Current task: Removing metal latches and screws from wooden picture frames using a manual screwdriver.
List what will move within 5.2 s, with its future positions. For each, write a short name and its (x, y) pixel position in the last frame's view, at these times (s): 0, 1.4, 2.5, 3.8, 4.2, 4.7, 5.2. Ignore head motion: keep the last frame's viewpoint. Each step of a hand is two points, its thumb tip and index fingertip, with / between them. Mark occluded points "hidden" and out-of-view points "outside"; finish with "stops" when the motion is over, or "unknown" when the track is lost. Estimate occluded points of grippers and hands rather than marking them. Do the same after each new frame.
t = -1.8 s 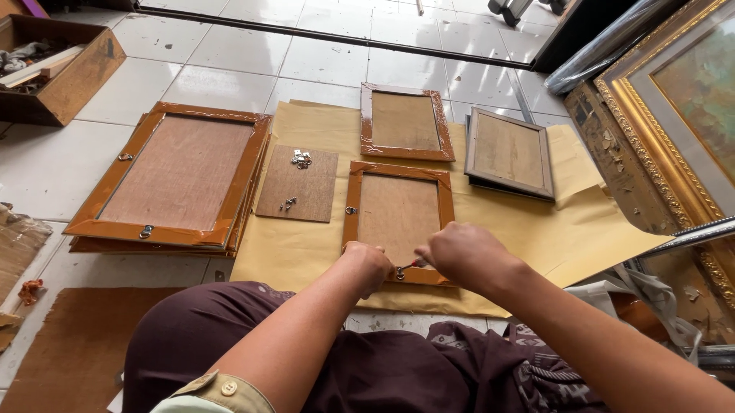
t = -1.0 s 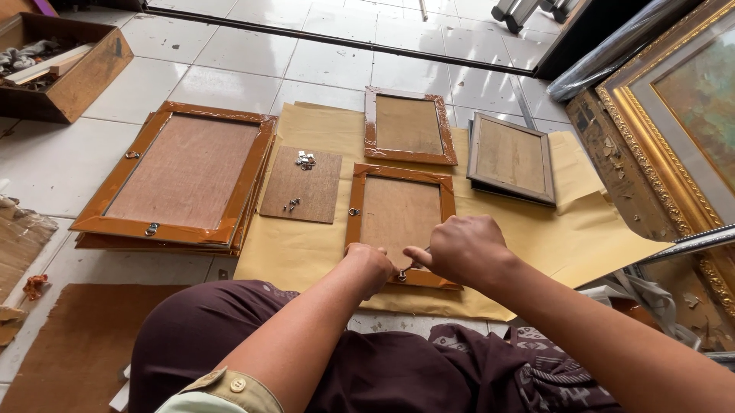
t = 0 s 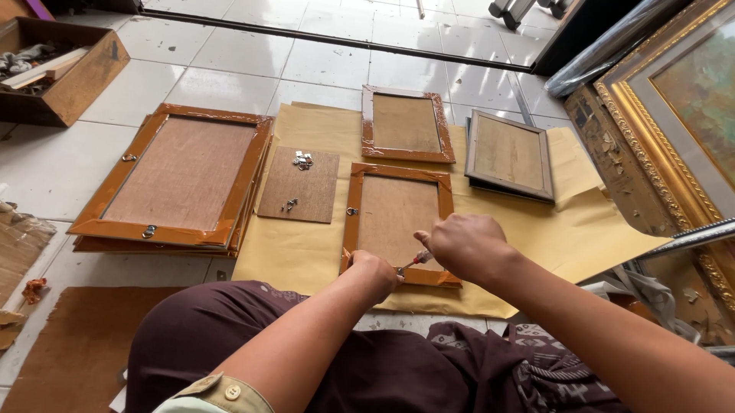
screwdriver with clear and red handle: (423, 257) (422, 249) (414, 257) (438, 254) stops
left hand: (381, 288)/(383, 286) (375, 292)/(394, 281) (361, 309)/(400, 281) (368, 291)/(389, 268) (361, 304)/(396, 277) stops
right hand: (418, 237)/(442, 236) (420, 252)/(414, 232) (415, 247)/(415, 239) (454, 222)/(470, 217) (456, 229)/(466, 219) (471, 234)/(457, 225) (457, 229)/(456, 219)

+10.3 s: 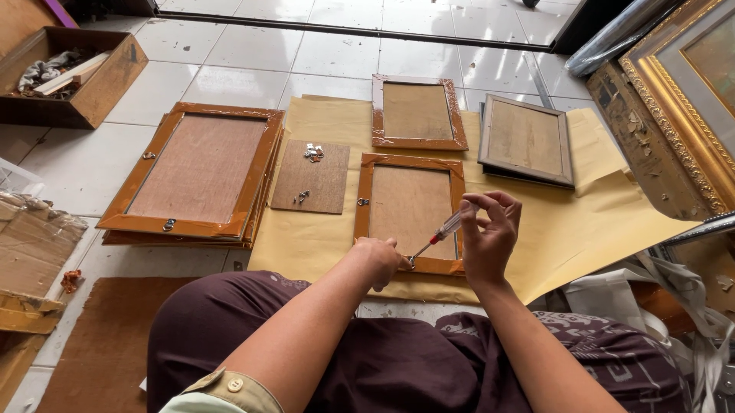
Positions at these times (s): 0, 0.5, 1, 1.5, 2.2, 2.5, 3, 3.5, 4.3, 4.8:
screwdriver with clear and red handle: (444, 231) (446, 234) (443, 232) (443, 227) (443, 229) (444, 229) (441, 228) (440, 229) (444, 229) (473, 217)
left hand: (375, 288)/(406, 267) (376, 288)/(406, 267) (377, 288)/(406, 268) (378, 287)/(406, 268) (377, 288)/(405, 268) (377, 290)/(400, 268) (377, 290)/(401, 267) (377, 290)/(401, 267) (400, 247)/(407, 241) (408, 256)/(412, 255)
right hand: (463, 205)/(466, 199) (458, 205)/(472, 200) (454, 206)/(469, 196) (457, 208)/(469, 194) (461, 204)/(472, 194) (466, 209)/(471, 193) (459, 208)/(468, 193) (453, 204)/(469, 192) (457, 209)/(475, 185) (502, 220)/(511, 220)

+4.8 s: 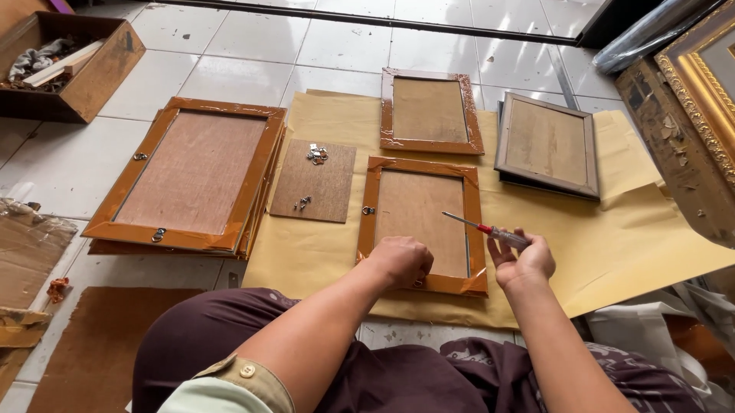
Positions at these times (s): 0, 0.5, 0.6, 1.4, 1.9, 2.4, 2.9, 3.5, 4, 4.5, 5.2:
screwdriver with clear and red handle: (491, 232) (489, 235) (486, 233) (477, 238) (420, 198) (429, 192) (450, 206) (467, 215) (466, 200) (478, 206) (507, 266)
small metal latch: (419, 281) (418, 283) (417, 282) (397, 223) (314, 152) (321, 152) hidden hidden hidden hidden hidden
left hand: (420, 274)/(424, 273) (424, 256)/(423, 253) (422, 267)/(420, 265) (394, 221)/(394, 218) (315, 157)/(314, 157) (320, 147)/(319, 148) (338, 137)/(334, 133) (330, 183)/(336, 171) (311, 199)/(314, 187) (325, 161)/(320, 167) (387, 236)/(359, 226)
right hand: (525, 237)/(533, 237) (522, 241)/(528, 241) (522, 241)/(527, 241) (508, 243)/(508, 243) (452, 198)/(443, 198) (456, 196)/(455, 194) (479, 213)/(462, 212) (497, 224)/(480, 221) (493, 214)/(477, 212) (510, 217)/(497, 210) (494, 275)/(506, 283)

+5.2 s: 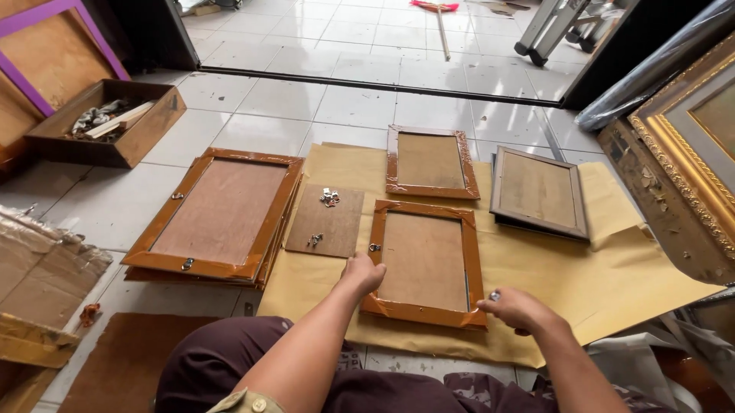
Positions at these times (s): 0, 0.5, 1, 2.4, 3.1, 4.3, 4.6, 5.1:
screwdriver with clear and red handle: (496, 297) (492, 266) (510, 268) (458, 273) (458, 280) (457, 280) (456, 270) (452, 273)
left hand: (385, 268)/(359, 259) (391, 299)/(379, 318) (391, 309)/(391, 282) (423, 307)/(425, 299) (425, 308)/(425, 295) (425, 306)/(428, 293) stops
right hand: (484, 306)/(497, 314) (486, 275)/(493, 277) (493, 274)/(513, 271) (459, 259)/(469, 245) (466, 269)/(457, 275) (468, 260)/(465, 277) (480, 249)/(464, 248) (468, 253)/(463, 254)

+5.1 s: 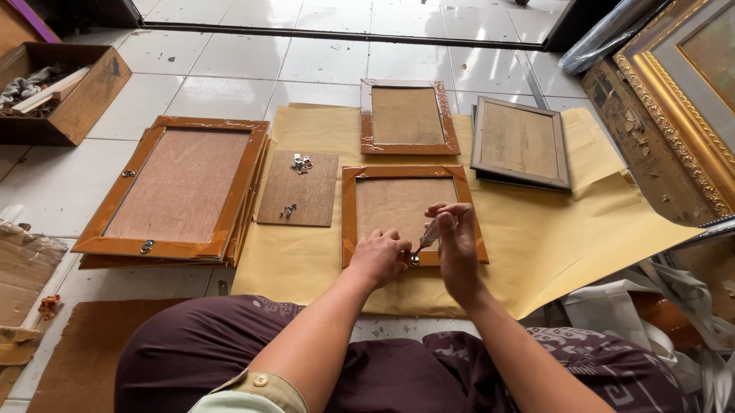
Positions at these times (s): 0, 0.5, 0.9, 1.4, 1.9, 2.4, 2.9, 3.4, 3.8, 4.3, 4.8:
right hand: (446, 213)/(441, 214) (445, 209)/(426, 212) (450, 215)/(439, 229) (451, 209)/(435, 219) (450, 208)/(430, 221) (456, 211)/(441, 224) (456, 210)/(438, 215) (450, 206)/(440, 208) (451, 209)/(440, 211) (438, 213)/(433, 214) (436, 213)/(440, 211)

